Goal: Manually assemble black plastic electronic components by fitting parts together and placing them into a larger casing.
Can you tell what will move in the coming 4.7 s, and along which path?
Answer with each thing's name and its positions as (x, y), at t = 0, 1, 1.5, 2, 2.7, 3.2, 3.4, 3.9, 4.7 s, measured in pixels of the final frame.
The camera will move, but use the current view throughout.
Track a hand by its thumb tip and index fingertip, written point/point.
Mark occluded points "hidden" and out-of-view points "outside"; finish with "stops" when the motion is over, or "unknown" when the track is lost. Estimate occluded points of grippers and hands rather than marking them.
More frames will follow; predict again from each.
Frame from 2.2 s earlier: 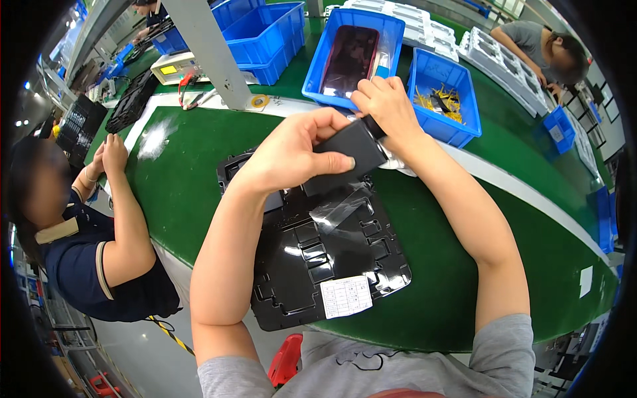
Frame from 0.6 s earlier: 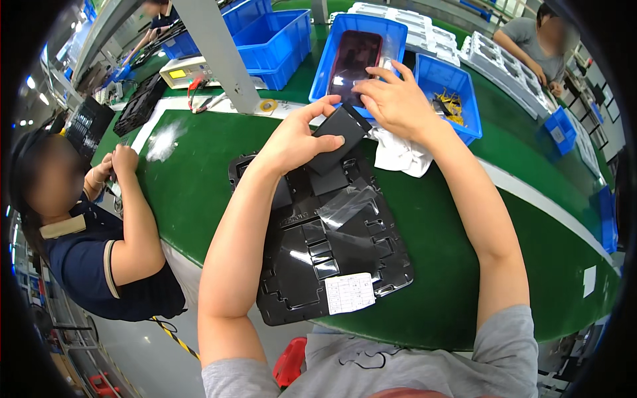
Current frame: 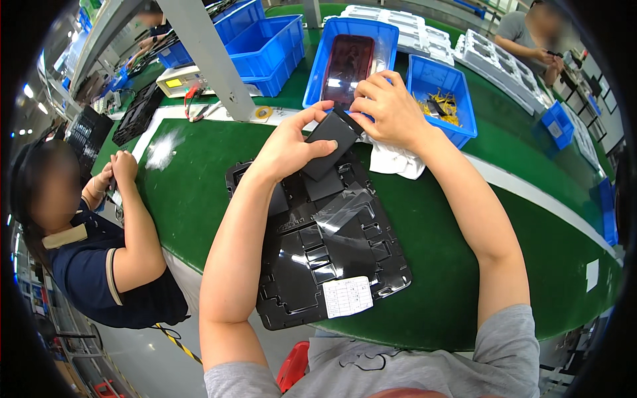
flat black rectangular battery: (330, 142) (320, 119) (328, 137) (328, 170) (342, 168) (338, 161) (344, 159) (340, 158) (373, 160)
narrow black tape strip: (348, 121) (334, 95) (352, 102) (360, 109) hidden hidden hidden hidden hidden
left hand: (331, 148)/(330, 134) (325, 123)/(320, 103) (333, 135)/(330, 109) (336, 176)/(346, 142) (345, 172)/(352, 145) (343, 160)/(343, 131) (351, 156)/(348, 128) (350, 154)/(348, 120) (365, 173)/(359, 157)
right hand: (356, 114)/(359, 110) (351, 96)/(349, 95) (355, 97)/(355, 104) (366, 85)/(363, 82) (459, 94)/(457, 90) (439, 103)/(435, 96) (420, 101)/(416, 90) (390, 146)/(384, 126) (383, 170)/(388, 159)

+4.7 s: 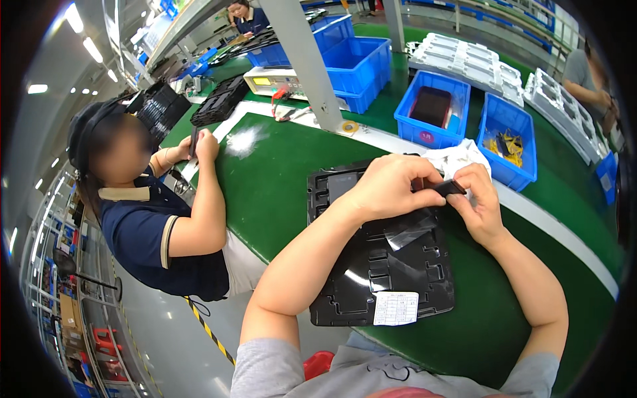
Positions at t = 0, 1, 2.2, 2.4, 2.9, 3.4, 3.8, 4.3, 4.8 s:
flat black rectangular battery: (444, 188) (343, 123) (333, 260) (333, 263) (339, 267) (286, 212) stops
black molded plastic tray: (380, 243) (380, 243) (380, 243) (380, 243) (380, 243) (380, 253) (353, 230) (344, 220) (332, 215)
left hand: (436, 199)/(433, 184) (341, 111)/(340, 108) (335, 250)/(320, 231) (331, 258)/(314, 234) (341, 302)/(343, 269) (360, 346)/(344, 275) (274, 279)/(268, 237) (282, 251)/(278, 228) (263, 244)/(264, 225)
right hand: (450, 198)/(457, 189) (437, 201)/(437, 195) (432, 211)/(434, 206) (430, 214)/(433, 208) (431, 213)/(434, 207) (431, 214)/(434, 209) (431, 213)/(433, 207) stops

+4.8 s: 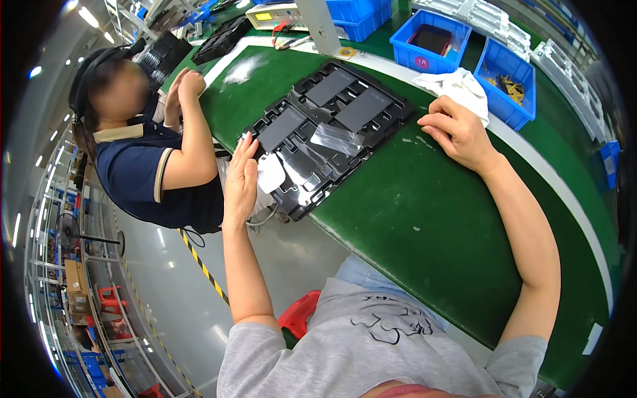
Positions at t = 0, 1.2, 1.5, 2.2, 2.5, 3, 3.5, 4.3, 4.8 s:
black molded plastic tray: (324, 133) (314, 116) stops
left hand: (252, 157)/(256, 142) (341, 161)/(357, 139) (394, 153)/(397, 122) (512, 287)/(548, 280) (519, 266)/(554, 244) (514, 297)/(536, 274) (505, 301)/(540, 265) stops
right hand: (427, 130)/(428, 123) (428, 129)/(429, 124) (426, 130)/(426, 124) (419, 144)/(421, 137) (412, 138)/(414, 134) (396, 151)/(396, 149) (391, 168)/(393, 166) stops

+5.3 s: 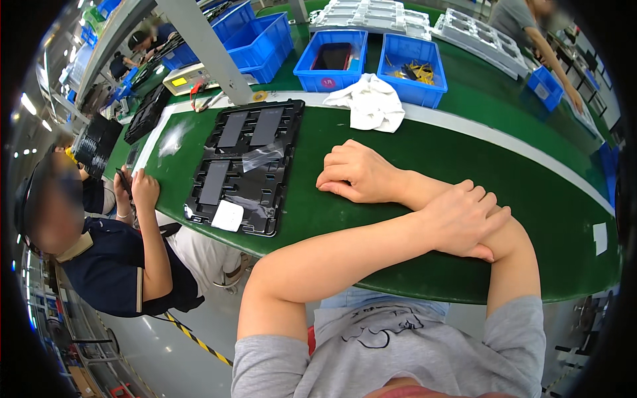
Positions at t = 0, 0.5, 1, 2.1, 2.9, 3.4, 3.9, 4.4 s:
left hand: (484, 258)/(504, 210) (486, 259)/(504, 212) (484, 252)/(498, 217) (480, 256)/(499, 252) (490, 251)/(488, 246) (502, 240)/(505, 232) (502, 242)/(512, 234) (493, 232)/(511, 208)
right hand: (327, 190)/(329, 188) (328, 191)/(330, 188) (319, 194)/(321, 193) (318, 199)/(321, 197) (326, 181)/(324, 186) (331, 188)/(328, 192) (311, 199)/(291, 182) (312, 208)/(305, 200)

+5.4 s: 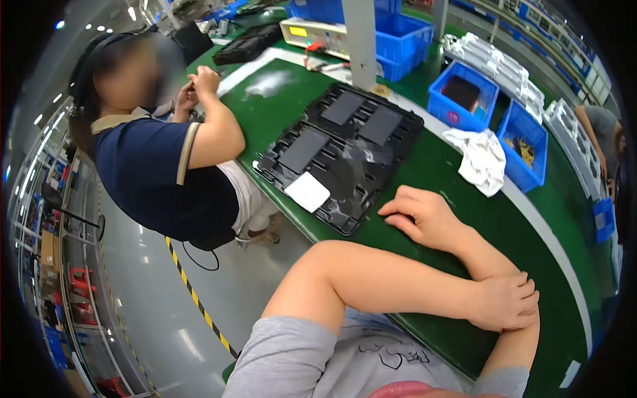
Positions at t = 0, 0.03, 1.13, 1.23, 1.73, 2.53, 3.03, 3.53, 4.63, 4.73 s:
clear plastic film strip: (368, 152) (368, 152) (372, 150) (372, 150) (355, 130) (326, 116) (327, 122) (321, 132) (327, 128) (327, 128)
left hand: (509, 329)/(530, 312) (510, 327)/(531, 311) (512, 349)/(534, 347) (506, 358)/(532, 347) (483, 379)/(518, 364) (492, 359)/(527, 338) (494, 355)/(527, 332) (499, 356)/(524, 335) (493, 363)/(523, 343) (493, 363)/(523, 343)
right hand: (392, 220)/(391, 213) (392, 219)/(391, 213) (408, 168)/(389, 157) (407, 165)/(393, 157) (380, 128)/(375, 118) (350, 122)/(340, 116) (350, 128)/(340, 122) (356, 157)/(343, 150) (383, 151)/(376, 148) (382, 150)/(375, 148)

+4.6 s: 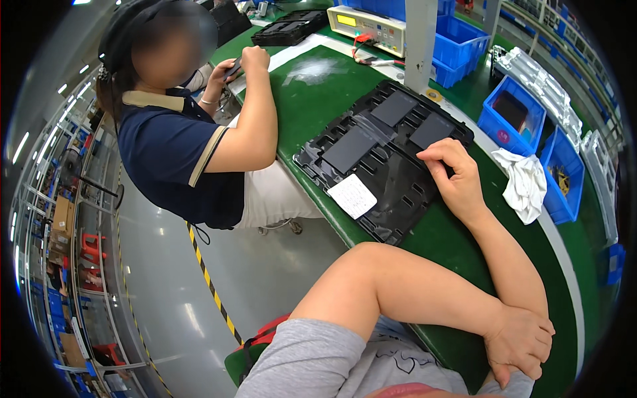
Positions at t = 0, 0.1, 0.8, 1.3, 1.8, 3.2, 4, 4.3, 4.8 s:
left hand: (496, 389)/(527, 373) (496, 389)/(527, 373) (490, 390)/(526, 376) (477, 388)/(527, 377) (482, 396)/(518, 379) (473, 393)/(522, 382) (481, 395)/(522, 381) stops
right hand: (430, 161)/(424, 157) (430, 160)/(424, 157) (430, 161)/(423, 158) (421, 162)/(414, 158) (416, 154)/(411, 151) (419, 166)/(418, 163) (413, 165)/(414, 163) (412, 166)/(413, 164) (427, 160)/(425, 154)

